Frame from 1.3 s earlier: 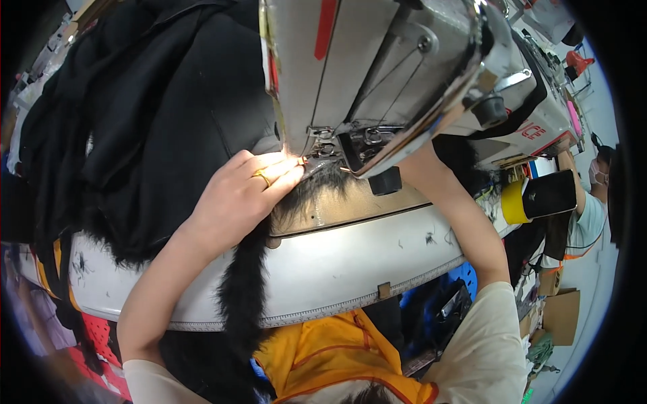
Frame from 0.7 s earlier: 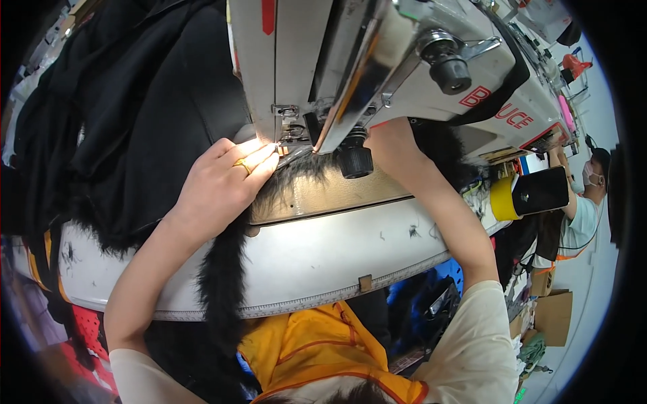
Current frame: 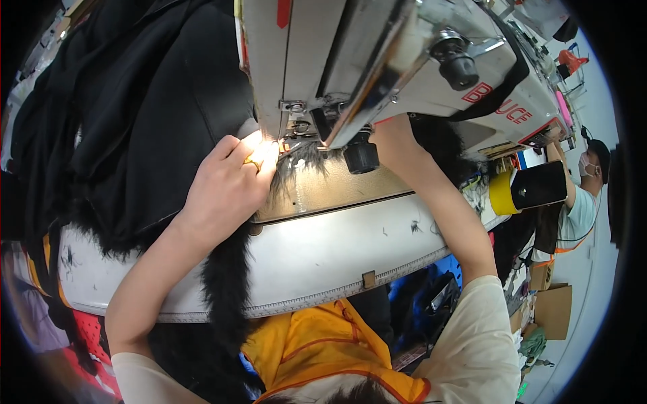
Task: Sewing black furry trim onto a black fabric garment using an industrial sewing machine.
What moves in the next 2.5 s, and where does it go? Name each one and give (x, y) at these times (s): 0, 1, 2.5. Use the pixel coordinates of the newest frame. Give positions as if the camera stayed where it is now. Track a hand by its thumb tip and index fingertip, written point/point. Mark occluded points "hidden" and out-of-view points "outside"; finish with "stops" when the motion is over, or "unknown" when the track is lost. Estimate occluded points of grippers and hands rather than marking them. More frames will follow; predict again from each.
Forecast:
black fabric garment: (147, 111) (144, 128) (143, 107)
right hand: (359, 122)/(355, 114) (342, 174)/(310, 157) (365, 147)/(349, 138)

